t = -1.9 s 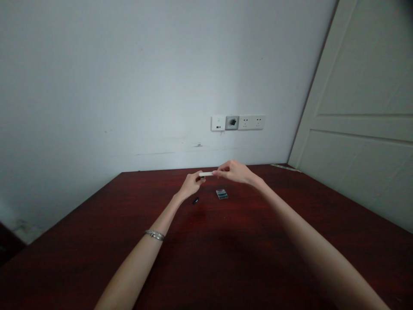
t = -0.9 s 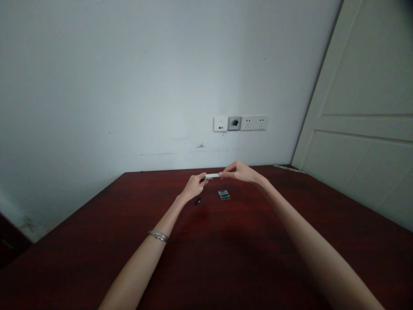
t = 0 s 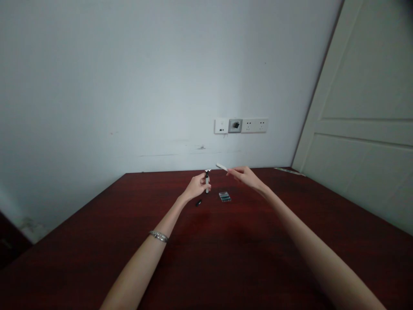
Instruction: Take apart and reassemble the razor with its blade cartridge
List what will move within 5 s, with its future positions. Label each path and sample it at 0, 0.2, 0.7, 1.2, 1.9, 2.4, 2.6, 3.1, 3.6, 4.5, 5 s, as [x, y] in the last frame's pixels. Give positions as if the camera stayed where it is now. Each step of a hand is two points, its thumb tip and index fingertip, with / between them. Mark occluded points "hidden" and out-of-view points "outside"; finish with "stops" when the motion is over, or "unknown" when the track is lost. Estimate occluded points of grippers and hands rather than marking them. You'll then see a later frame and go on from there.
white toothbrush: [232, 172] [226, 182] [219, 189] [218, 186] [216, 188] [214, 186] [216, 185] [219, 185] [226, 191] [221, 189] [222, 188]
right hand: [229, 171]/[228, 178] [220, 175]/[220, 181] [213, 178]/[215, 186] [213, 178]/[214, 185] [211, 180]/[212, 187] [211, 184]/[210, 190] [215, 184]/[212, 188] [218, 184]/[217, 189] [223, 181]/[223, 188] [218, 183]/[219, 191] [219, 183]/[219, 192]

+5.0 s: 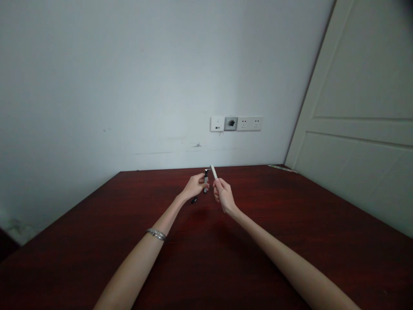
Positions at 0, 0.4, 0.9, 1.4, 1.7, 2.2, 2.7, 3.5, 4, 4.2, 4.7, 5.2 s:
white toothbrush: [218, 184] [217, 185] [223, 178] [221, 178] [227, 175] [227, 174] [228, 170] [213, 185] [212, 184] [213, 184] [208, 187] [218, 182]
left hand: [209, 186]/[209, 182] [208, 185]/[209, 181] [205, 183]/[206, 181] [205, 182]/[206, 182] [205, 181]/[205, 181] [204, 183]/[204, 180] [206, 183]/[205, 180] [205, 183]/[204, 180] [205, 182]/[205, 178] stops
right hand: [215, 179]/[215, 188] [214, 180]/[213, 189] [218, 174]/[222, 183] [216, 177]/[221, 185] [223, 174]/[225, 182] [223, 173]/[225, 180] [224, 169]/[226, 177] [207, 174]/[207, 181] [207, 173]/[207, 181] [206, 173]/[206, 181] [205, 177]/[204, 185] unknown

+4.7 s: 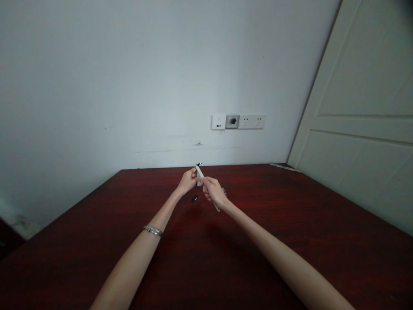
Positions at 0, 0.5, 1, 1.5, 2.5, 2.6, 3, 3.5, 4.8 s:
white toothbrush: [207, 186] [217, 180] [226, 175] [231, 174] [234, 174] [233, 172] [222, 174] [225, 171] [214, 206]
left hand: [201, 179]/[200, 176] [202, 179]/[203, 175] [203, 182]/[204, 181] [203, 181]/[204, 179] [204, 181]/[203, 178] [205, 181]/[203, 178] [207, 187]/[205, 183] [204, 182]/[202, 179] [202, 180]/[200, 178]

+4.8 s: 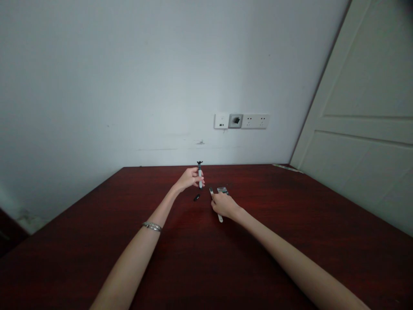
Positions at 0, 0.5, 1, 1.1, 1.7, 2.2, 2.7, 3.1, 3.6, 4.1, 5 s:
black razor blade cartridge: hidden hidden hidden hidden hidden hidden hidden [220, 189] [221, 184] [213, 180] [210, 180]
right hand: [213, 201]/[214, 202] [212, 202]/[213, 202] [223, 183]/[222, 185] [227, 183]/[225, 184] [225, 191]/[222, 192] [225, 191]/[222, 192] [224, 190]/[223, 192] [224, 189]/[223, 192] [224, 183]/[222, 186] [216, 178]/[215, 182] [212, 181]/[209, 181]

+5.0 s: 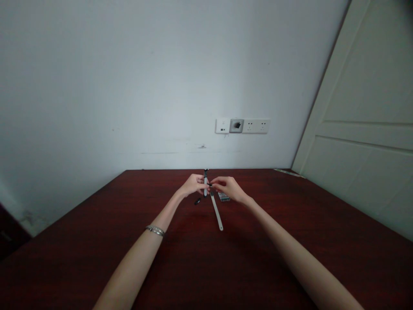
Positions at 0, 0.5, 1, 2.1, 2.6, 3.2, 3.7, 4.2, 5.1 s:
black razor blade cartridge: [211, 184] [212, 183] [213, 177] [212, 169] stops
right hand: [213, 185]/[211, 186] [215, 186]/[211, 184] [218, 178]/[215, 176] [216, 172]/[214, 169] [216, 173]/[214, 169] [215, 173]/[213, 170] stops

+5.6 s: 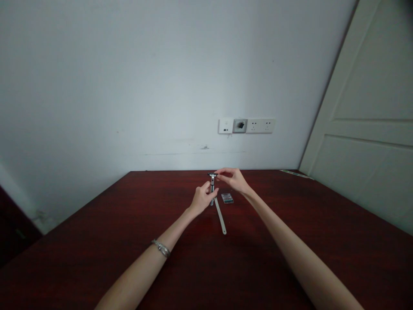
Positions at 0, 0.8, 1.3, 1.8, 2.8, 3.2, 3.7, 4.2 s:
gray and black razor handle: [212, 187] [209, 184] [212, 187] [213, 190] [213, 181] [215, 190] [208, 206] [208, 207]
black razor blade cartridge: [213, 174] [209, 170] [211, 174] [213, 177] [215, 168] [216, 175] [208, 193] [206, 196]
left hand: [218, 190]/[213, 192] [215, 186]/[212, 186] [215, 186]/[216, 184] [218, 188]/[218, 186] [219, 194]/[216, 198] [204, 195]/[200, 198] [199, 204]/[195, 205] [199, 206]/[194, 205]
right hand: [217, 176]/[215, 175] [220, 175]/[218, 173] [213, 181]/[212, 180] [211, 183]/[213, 184] [211, 182]/[216, 188] [213, 189]/[217, 194] [205, 206]/[209, 205] [205, 207]/[208, 205]

